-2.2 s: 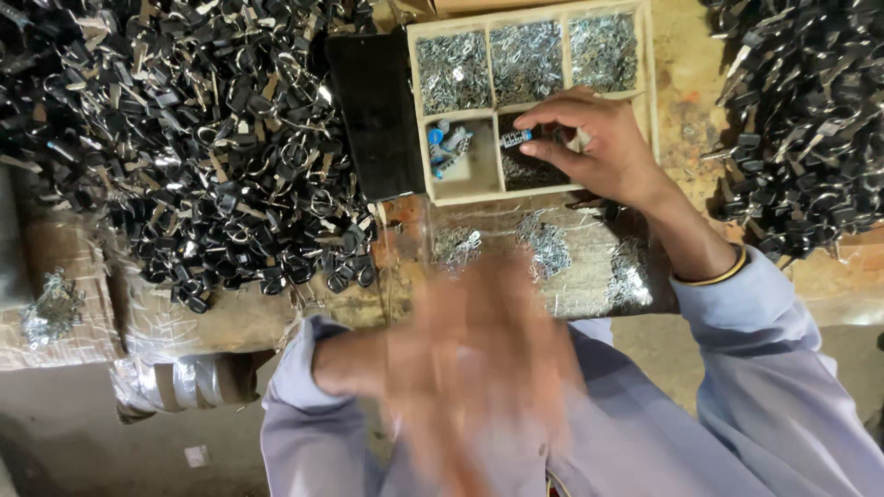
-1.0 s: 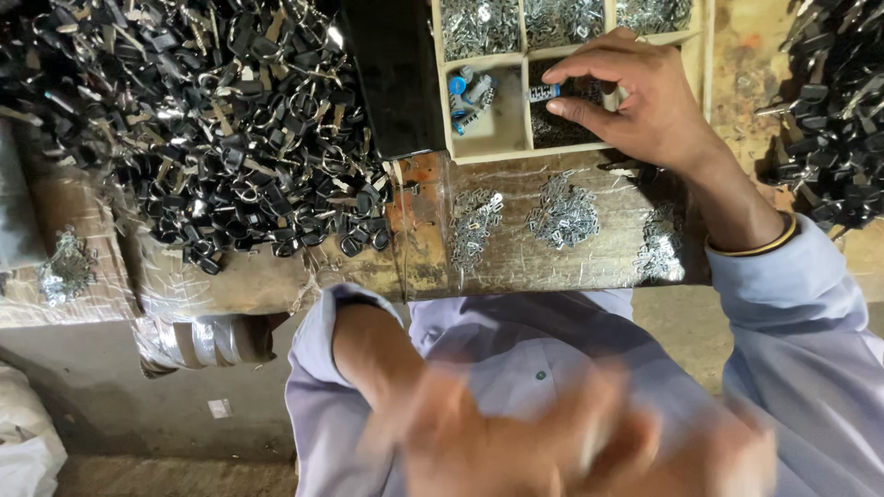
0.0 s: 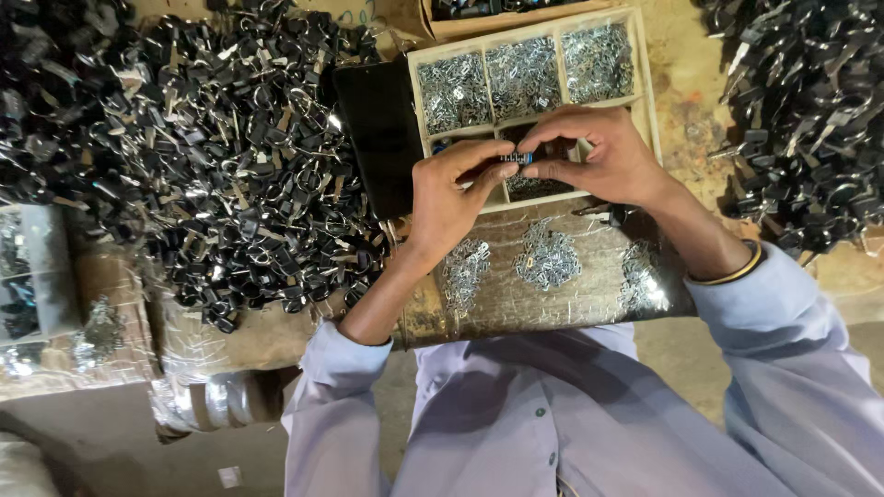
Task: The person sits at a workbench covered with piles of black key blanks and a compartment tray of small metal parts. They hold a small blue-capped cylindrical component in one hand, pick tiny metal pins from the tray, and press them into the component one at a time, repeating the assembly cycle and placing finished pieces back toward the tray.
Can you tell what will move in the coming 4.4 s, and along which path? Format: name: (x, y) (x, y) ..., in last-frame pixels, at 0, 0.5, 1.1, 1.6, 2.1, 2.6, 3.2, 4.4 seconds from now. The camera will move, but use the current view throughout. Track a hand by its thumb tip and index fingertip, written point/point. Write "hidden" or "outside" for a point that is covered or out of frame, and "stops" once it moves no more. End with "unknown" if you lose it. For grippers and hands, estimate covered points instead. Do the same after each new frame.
blue-capped lock cylinder: (517, 159) (525, 149) (519, 160) (534, 149) (531, 154) (520, 165) (532, 161) (527, 158)
right hand: (531, 172)/(522, 143) (545, 156)/(545, 140) (537, 157)/(531, 145) (553, 140)/(547, 128) (556, 136)/(567, 132) (538, 165)/(530, 152) (545, 150)/(541, 139) (546, 161)/(547, 147)

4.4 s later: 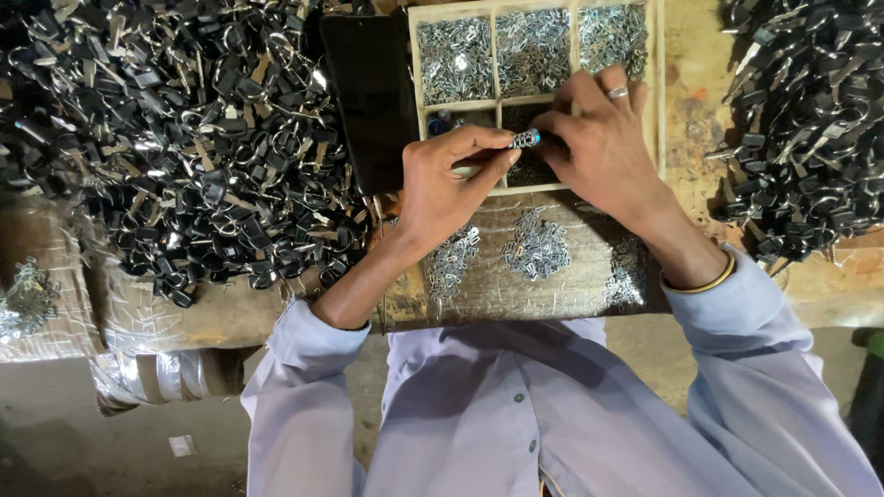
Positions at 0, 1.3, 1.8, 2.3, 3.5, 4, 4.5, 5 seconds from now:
blue-capped lock cylinder: (524, 139) (518, 147) (526, 140) (527, 140) (528, 145) (529, 145) (524, 141) (477, 263)
left hand: (511, 155)/(509, 137) (513, 160)/(510, 143) (512, 157)/(509, 140) (514, 157)/(509, 142) (516, 160)/(512, 145) (514, 161)/(514, 143) (511, 152)/(507, 138) (468, 279)/(459, 269)
right hand: (540, 144)/(543, 130) (532, 137)/(537, 128) (541, 136)/(544, 130) (547, 120)/(562, 114) (538, 131)/(545, 124) (566, 131)/(557, 116) (608, 223)/(609, 205) (570, 291)/(580, 259)

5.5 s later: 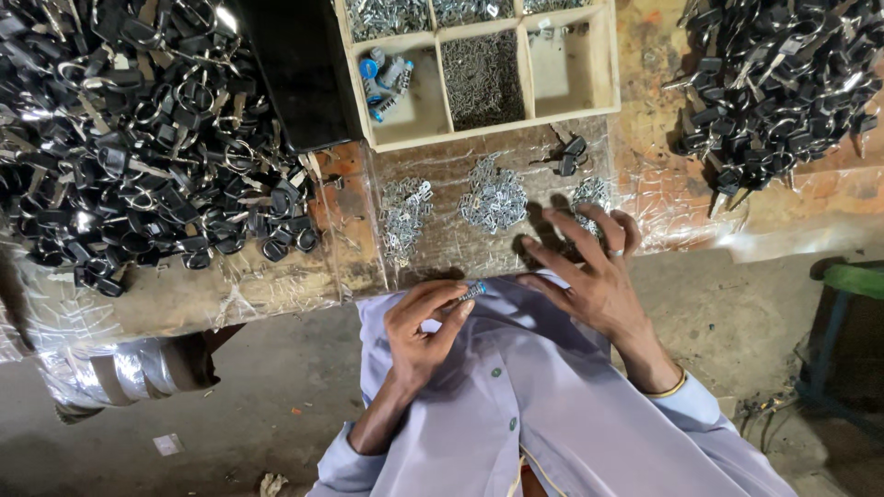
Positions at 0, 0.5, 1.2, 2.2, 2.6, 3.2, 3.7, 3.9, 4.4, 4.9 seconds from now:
blue-capped lock cylinder: (471, 291) (478, 275) (478, 278) (474, 270) (472, 271) (427, 278) (441, 277) (449, 276) (447, 275) (479, 269)
left hand: (466, 303)/(459, 284) (472, 290)/(465, 273) (472, 294)/(465, 279) (468, 286)/(459, 270) (466, 289)/(459, 275) (426, 293)/(413, 279) (439, 291)/(426, 277) (446, 291)/(433, 277) (445, 292)/(433, 276) (471, 286)/(465, 268)
right hand: (528, 283)/(533, 249) (508, 281)/(506, 268) (555, 259)/(572, 241) (496, 280)/(497, 271) (482, 285)/(483, 268) (455, 274)/(443, 234) (483, 292)/(477, 270) (486, 287)/(482, 274) (478, 263)/(467, 248) (495, 276)/(504, 265)

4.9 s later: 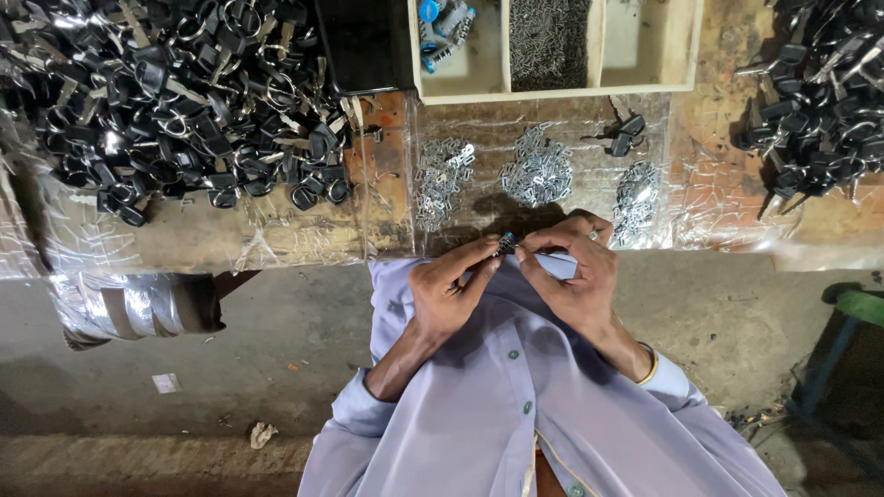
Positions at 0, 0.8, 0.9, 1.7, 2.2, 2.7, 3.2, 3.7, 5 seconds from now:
right hand: (521, 254)/(533, 243) (525, 254)/(540, 226) (527, 263)/(541, 233) (522, 248)/(520, 238) (513, 254)/(520, 243) (533, 263)/(540, 249) (519, 256)/(521, 243) (545, 260)/(548, 244) (513, 262)/(522, 254)

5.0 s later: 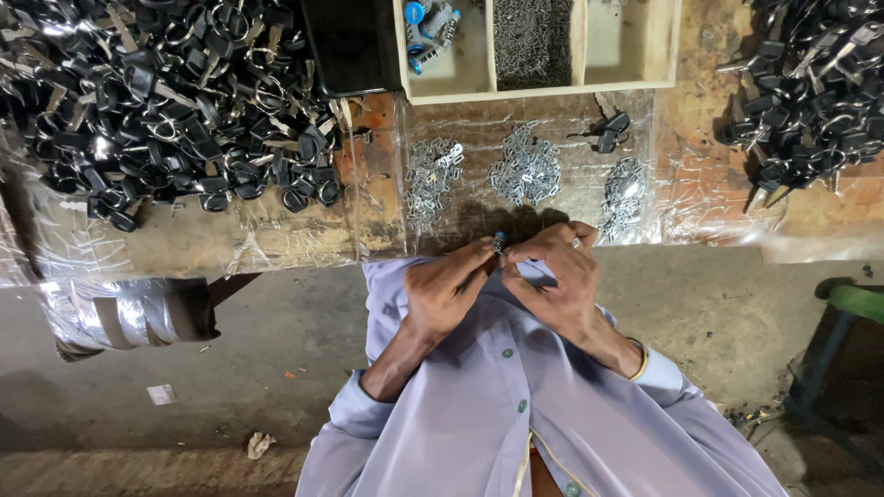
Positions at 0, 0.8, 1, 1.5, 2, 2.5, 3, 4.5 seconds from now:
blue-capped lock cylinder: (499, 243) (492, 248) (499, 250) (495, 259) (500, 264) (504, 265) (492, 255) hidden
black-headed keys on a ring: (609, 130) (624, 151) (607, 223) (540, 257) (530, 261) (533, 247) (564, 239) hidden
left hand: (485, 265)/(484, 248) (496, 260)/(491, 240) (490, 260)/(490, 237) (485, 259)/(445, 255) (483, 265)/(446, 264) (493, 268)/(459, 269) (481, 256)/(439, 258) (489, 254)/(474, 242)
right hand: (507, 262)/(515, 254) (602, 160)/(626, 141) (601, 218)/(616, 199) (542, 269)/(540, 253) (545, 274)/(532, 262) (513, 282)/(503, 257) (548, 252)/(548, 232) unknown

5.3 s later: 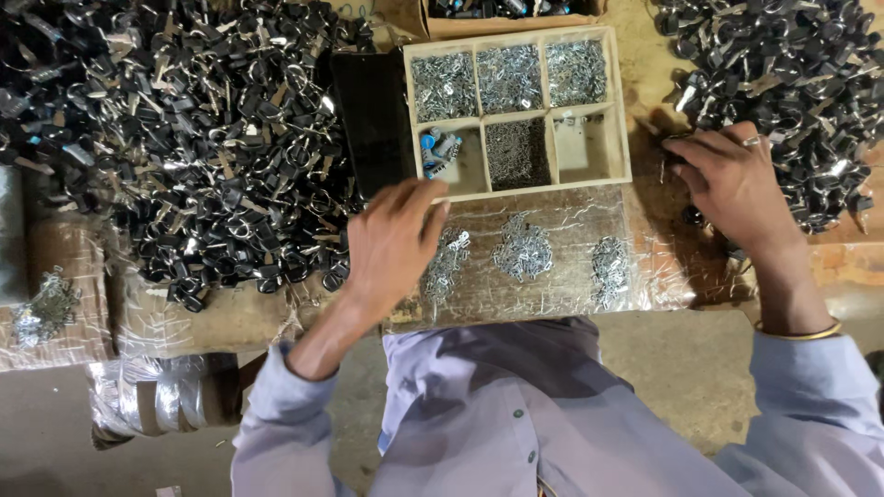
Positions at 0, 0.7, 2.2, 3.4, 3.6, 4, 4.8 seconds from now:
blue-capped lock cylinder: hidden (443, 144) (492, 167) (507, 159) stops
black-headed keys on a ring: hidden (677, 162) (582, 215) (582, 215) (582, 215) (582, 215) hidden
heap of black-headed keys: (773, 104) (773, 104) (763, 134) (750, 142) stops
left hand: (444, 207)/(439, 195) (430, 174)/(432, 168) (497, 180)/(502, 158) (500, 174)/(496, 148) (499, 175)/(495, 148) (499, 181)/(495, 158) (498, 178)/(497, 158)
right hand: (676, 165)/(670, 143) (686, 176)/(698, 173) (641, 93)/(666, 35) (528, 148)/(533, 139) (525, 147)/(526, 138) (518, 164)/(510, 154) (529, 155)/(520, 148)

